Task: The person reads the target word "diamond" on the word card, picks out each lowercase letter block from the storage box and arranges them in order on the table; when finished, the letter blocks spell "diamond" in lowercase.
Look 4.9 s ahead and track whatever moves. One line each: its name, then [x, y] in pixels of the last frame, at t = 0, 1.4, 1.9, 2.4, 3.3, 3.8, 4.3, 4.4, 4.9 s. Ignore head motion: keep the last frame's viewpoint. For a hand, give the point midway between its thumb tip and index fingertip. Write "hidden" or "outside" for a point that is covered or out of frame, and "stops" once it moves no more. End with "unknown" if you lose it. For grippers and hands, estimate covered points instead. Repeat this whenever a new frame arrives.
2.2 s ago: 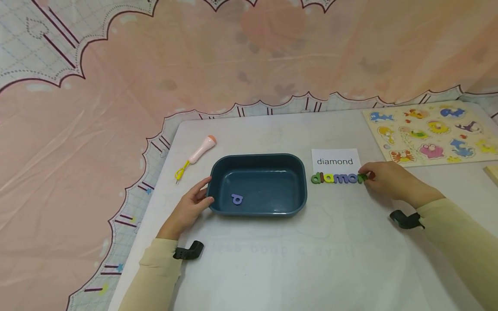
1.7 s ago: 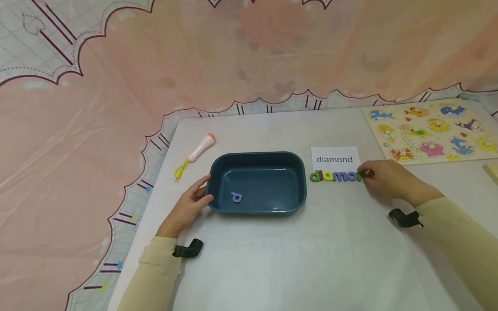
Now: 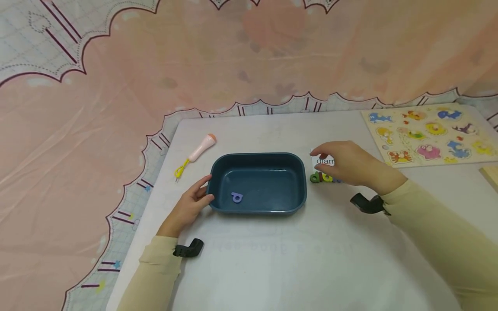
purple letter d block: [237, 198] [237, 198] [237, 198] [237, 198] [237, 198] [238, 199] [238, 199] [238, 198] [235, 187]
right hand: [308, 162] [235, 175] [233, 177] [231, 187] [228, 196] [229, 197] [230, 197] [230, 197] [228, 185]

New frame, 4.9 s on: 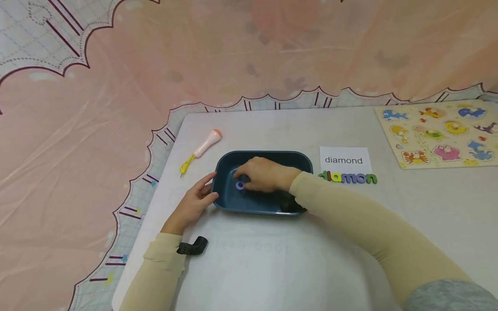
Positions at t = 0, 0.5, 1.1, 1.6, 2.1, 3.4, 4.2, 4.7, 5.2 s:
purple letter d block: [240, 185] [256, 177] [310, 176] [350, 183] [379, 183] [383, 177] stops
right hand: [233, 183] [251, 176] [305, 175] [346, 183] [373, 183] [378, 176] stops

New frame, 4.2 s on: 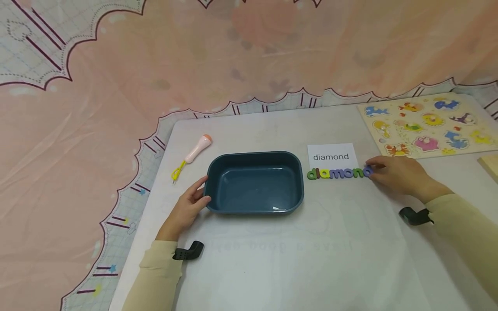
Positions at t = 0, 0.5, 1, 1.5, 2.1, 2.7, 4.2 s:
left hand: [205, 186] [204, 186] [204, 186] [204, 186] [204, 186] [197, 172] unknown
right hand: [361, 171] [361, 172] [361, 172] [361, 171] [360, 171] [372, 157] unknown

